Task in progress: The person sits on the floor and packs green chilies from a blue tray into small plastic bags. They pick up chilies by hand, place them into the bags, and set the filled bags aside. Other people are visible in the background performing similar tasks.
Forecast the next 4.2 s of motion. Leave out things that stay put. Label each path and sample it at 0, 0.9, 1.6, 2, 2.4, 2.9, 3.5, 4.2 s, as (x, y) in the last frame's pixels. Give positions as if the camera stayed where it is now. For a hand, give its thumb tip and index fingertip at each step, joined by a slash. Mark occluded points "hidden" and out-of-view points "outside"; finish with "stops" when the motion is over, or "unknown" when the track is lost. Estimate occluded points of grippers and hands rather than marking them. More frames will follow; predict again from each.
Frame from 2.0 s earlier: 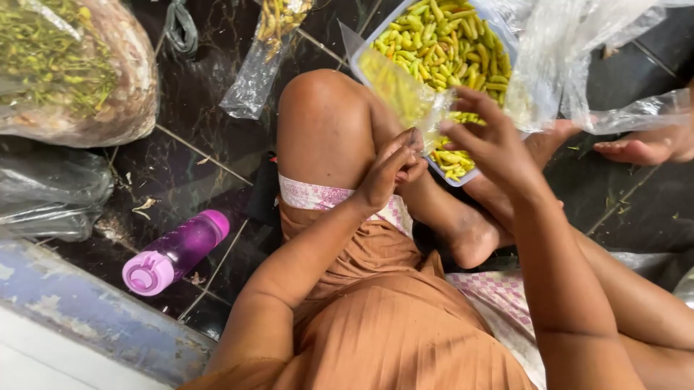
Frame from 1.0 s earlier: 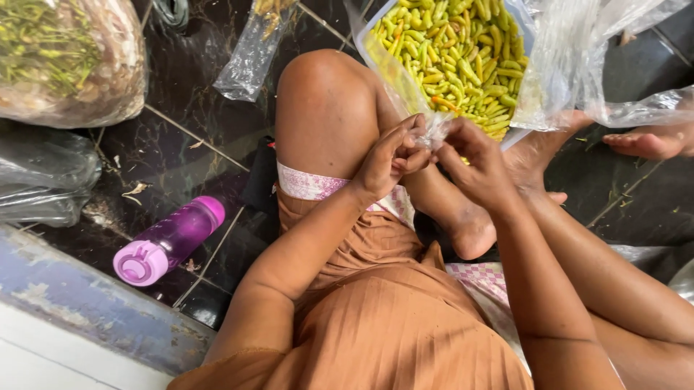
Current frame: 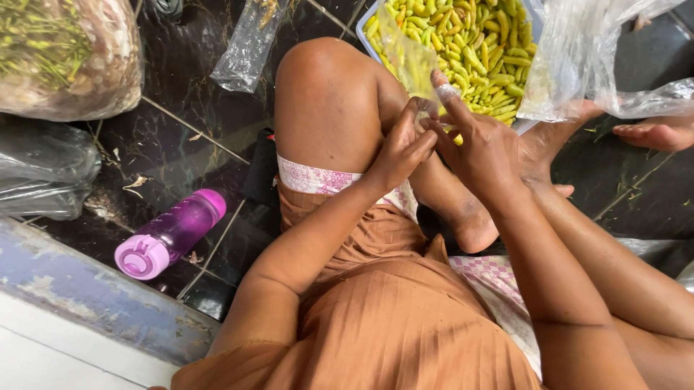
small clear plastic bag: (412, 67) (428, 73) (453, 61) (441, 60) (460, 66) (468, 68) (457, 78) (462, 81)
handful of green chilies: hidden hidden (546, 102) (512, 96) (520, 92) (515, 99) hidden hidden
left hand: (436, 133)/(437, 108) (422, 109)/(404, 148) (456, 109)/(451, 133) (459, 95)/(459, 127) (460, 99)/(483, 115) (464, 102)/(489, 120) (440, 92)/(463, 117) (450, 103)/(472, 120)
right hand: (426, 126)/(436, 91) (447, 99)/(447, 63) (523, 110)/(525, 99) (501, 88)/(491, 88) (527, 117)/(504, 70) (522, 114)/(511, 61) (520, 25)/(510, 23) (529, 88)/(529, 76)

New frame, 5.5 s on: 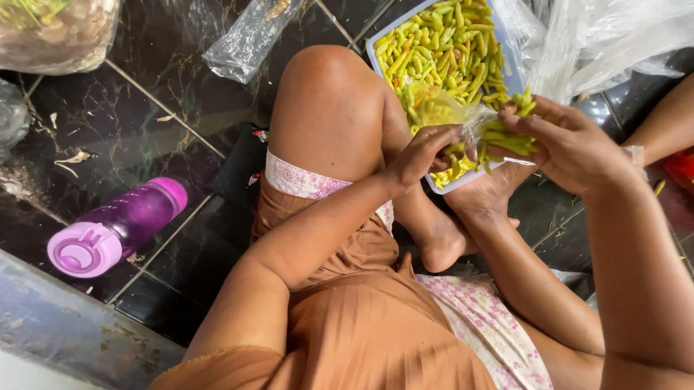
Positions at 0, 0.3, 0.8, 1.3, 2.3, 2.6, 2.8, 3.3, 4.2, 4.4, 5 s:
small clear plastic bag: (447, 114) (455, 113) (455, 115) (461, 120) (461, 118) (462, 117) (460, 120) (452, 115) (464, 116) (466, 118) (453, 117)
handful of green chilies: hidden hidden hidden hidden hidden hidden (518, 111) (499, 134) hidden hidden hidden
left hand: (460, 126)/(471, 151) (463, 127)/(485, 147) (465, 135)/(484, 151) (465, 140)/(481, 162) (460, 139)/(475, 154) (458, 140)/(477, 137) (455, 140)/(470, 140) (458, 132)/(472, 152) (452, 128)/(472, 145) (451, 129)/(470, 149) (449, 132)/(465, 148)
right hand: (512, 119)/(499, 115) (525, 144)/(515, 122) (491, 148)/(509, 129) (503, 151)/(511, 88) (431, 65)/(442, 32) (449, 123)/(463, 87) (494, 114)/(506, 92) (498, 134)/(496, 122) (456, 130)/(458, 113) (462, 133)/(469, 131) (501, 146)/(505, 126)

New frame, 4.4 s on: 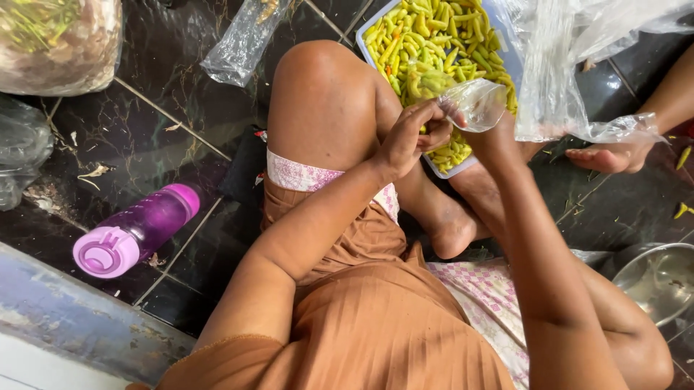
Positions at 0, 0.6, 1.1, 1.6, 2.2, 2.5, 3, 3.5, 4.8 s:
small clear plastic bag: (458, 95) (445, 96) (442, 97) (445, 97) (442, 97) (455, 95) (452, 97) (450, 99) (455, 97)
handful of green chilies: hidden (506, 108) (487, 111) (492, 108) (485, 111) hidden hidden hidden hidden
left hand: (445, 109)/(465, 126) (443, 112)/(460, 126) (447, 106)/(469, 125) (447, 108)/(465, 129) (444, 111)/(462, 129) (447, 110)/(467, 128) (446, 112)/(447, 127) (445, 116)/(466, 132) (444, 109)/(444, 123)
right hand: (461, 114)/(468, 111) (494, 119)/(497, 98) (486, 134)/(478, 97) (501, 115)/(500, 83) (491, 114)/(488, 96) (509, 83)/(515, 75) (457, 113)/(471, 123) (507, 129)/(513, 113) (416, 147)/(428, 140)

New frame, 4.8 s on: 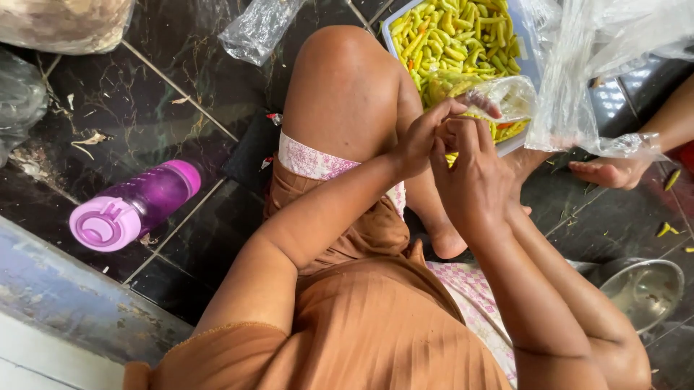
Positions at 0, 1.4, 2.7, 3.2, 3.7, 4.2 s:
small clear plastic bag: (479, 95) (506, 115) (486, 123) (483, 119) stops
handful of green chilies: hidden hidden (548, 120) (524, 134) (514, 126) hidden
left hand: (467, 106)/(464, 120) (452, 106)/(489, 117) (460, 122)/(502, 140) (461, 121)/(491, 135) (459, 122)/(500, 139) (459, 122)/(500, 123)
right hand: (437, 141)/(451, 135) (554, 109)/(562, 102) (546, 140)/(554, 113) (529, 150)/(515, 132) (516, 144)/(528, 122) (507, 133)/(496, 111)

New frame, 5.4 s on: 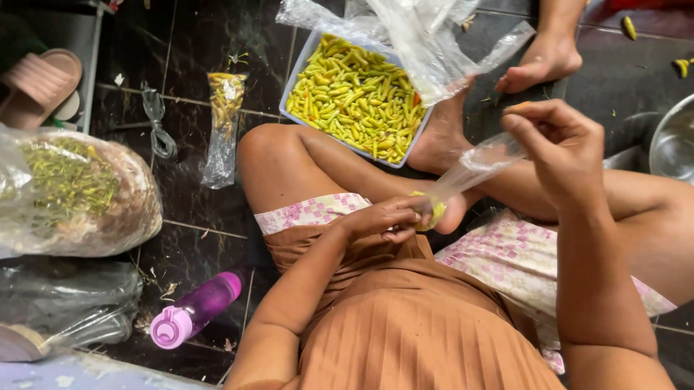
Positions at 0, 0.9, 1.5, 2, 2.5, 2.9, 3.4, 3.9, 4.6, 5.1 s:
small clear plastic bag: (450, 186) (429, 218) (420, 199) (438, 204) (511, 297) (430, 169) (398, 161) (399, 155) (395, 166) (411, 214)
left hand: (422, 219)/(424, 227) (431, 231)/(417, 238) (418, 217)/(414, 218) (451, 230)/(459, 227) (462, 288)/(474, 289) (403, 173)/(431, 167) (393, 161)/(411, 147) (391, 162)/(405, 147) (392, 175)/(406, 181) (401, 208)/(402, 220)
right hand: (508, 117)/(512, 111) (509, 234)/(519, 261) (495, 218)/(490, 247) (415, 247)/(417, 257) (499, 249)/(478, 250) (424, 156)/(424, 146) (405, 149)/(400, 146) (399, 154)/(404, 145) (396, 170)/(408, 156) (413, 206)/(414, 195)

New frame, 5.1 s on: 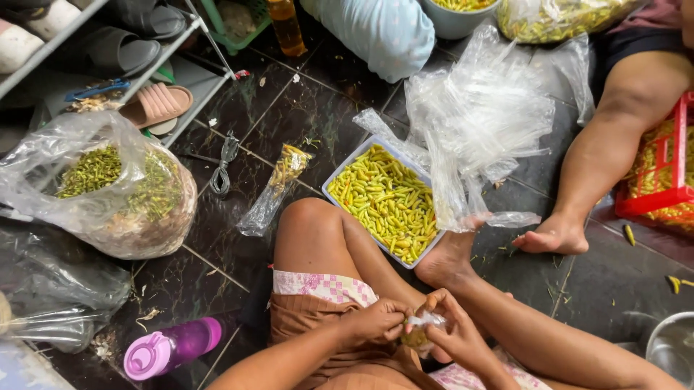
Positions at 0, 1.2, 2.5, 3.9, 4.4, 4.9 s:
small clear plastic bag: (420, 329) (418, 301) (417, 278) (431, 282) (380, 249) (369, 100)
left hand: (410, 320)/(409, 332) (402, 327)/(410, 329) (417, 299)/(416, 306) (429, 301)/(429, 296) (371, 280)/(370, 246) (389, 280)/(400, 265)
right hand: (424, 322)/(428, 312) (425, 330)/(427, 312) (421, 308)/(443, 304) (436, 298)/(463, 304) (407, 233)/(424, 237) (389, 96)/(391, 92)

